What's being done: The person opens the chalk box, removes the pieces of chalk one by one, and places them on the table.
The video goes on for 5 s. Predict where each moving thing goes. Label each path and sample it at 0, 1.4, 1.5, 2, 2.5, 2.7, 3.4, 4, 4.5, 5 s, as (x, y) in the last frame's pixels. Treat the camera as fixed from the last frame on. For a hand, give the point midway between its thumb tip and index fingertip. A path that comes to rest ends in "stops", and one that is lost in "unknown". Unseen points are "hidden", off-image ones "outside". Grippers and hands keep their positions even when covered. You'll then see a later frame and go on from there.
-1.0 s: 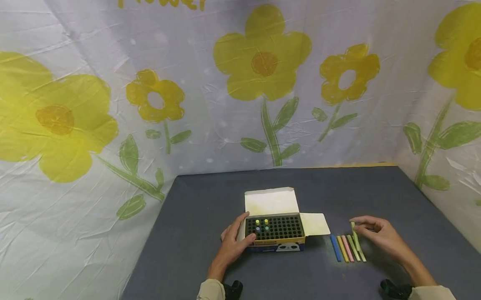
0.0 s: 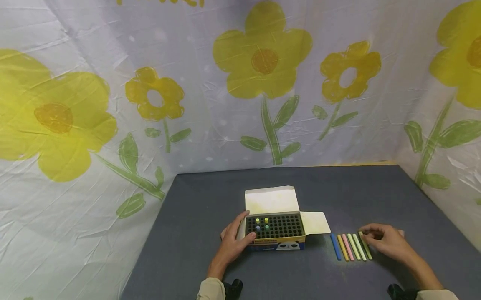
right hand: (354, 233) (335, 217) (332, 216) (309, 214) (292, 216) (285, 218) (268, 223) (263, 227) stops

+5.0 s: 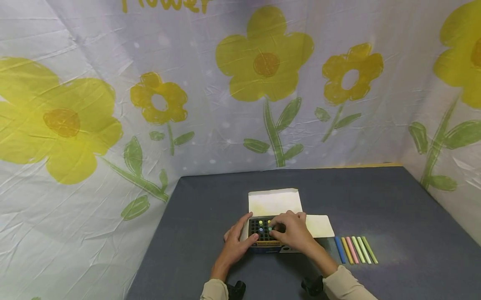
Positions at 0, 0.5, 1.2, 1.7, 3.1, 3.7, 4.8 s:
teal chalk stick: (271, 229) (269, 228) (274, 221) (290, 221) (370, 239) (376, 248) (378, 249)
right hand: (265, 230) (263, 227) (270, 213) (288, 210) (360, 223) (363, 234) (363, 234)

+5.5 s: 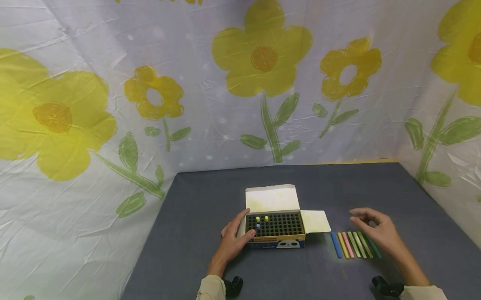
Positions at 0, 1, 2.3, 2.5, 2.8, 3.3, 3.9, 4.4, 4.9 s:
yellow chalk stick: (267, 218) (267, 218) (267, 218) (267, 218) (267, 218) (267, 218) (267, 216) (268, 214) (274, 212)
right hand: (346, 215) (299, 210) (264, 218) (263, 217) (262, 218) (262, 217) (261, 216) (263, 210) (274, 203)

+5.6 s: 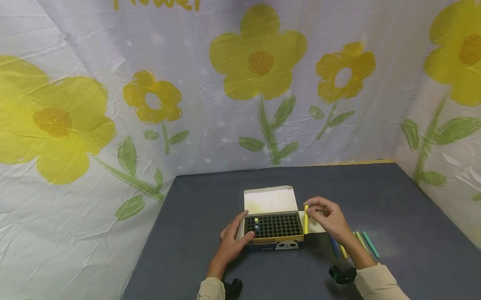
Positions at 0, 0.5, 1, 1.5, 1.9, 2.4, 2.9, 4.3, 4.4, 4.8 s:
yellow chalk stick: (307, 219) (336, 222) (362, 228) (376, 239) (377, 241) stops
right hand: (302, 207) (330, 210) (353, 216) (363, 226) (364, 230) (363, 231) (359, 222) (296, 214) (294, 214) (276, 217)

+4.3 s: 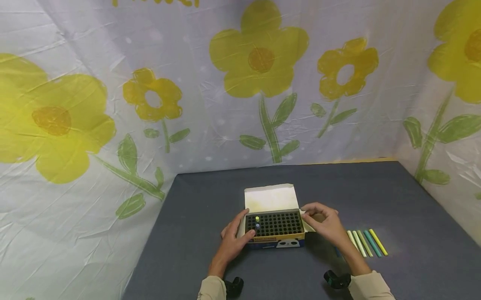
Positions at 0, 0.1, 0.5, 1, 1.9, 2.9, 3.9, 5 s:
light blue chalk stick: (258, 226) (258, 226) (258, 226) (258, 226) (257, 226) (257, 225) (263, 220) (322, 219)
right hand: (297, 213) (295, 213) (277, 216) (263, 221) (253, 227) (251, 224) (258, 210) (314, 208)

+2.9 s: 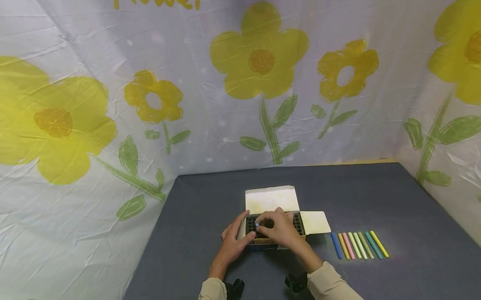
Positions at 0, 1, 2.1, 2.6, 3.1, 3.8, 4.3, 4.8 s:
light blue chalk stick: (257, 226) (264, 221) (322, 221) (350, 229) (380, 237) (386, 240) (384, 239) (388, 242)
right hand: (252, 225) (259, 211) (315, 209) (342, 216) (368, 223) (372, 228) (371, 231) (366, 221)

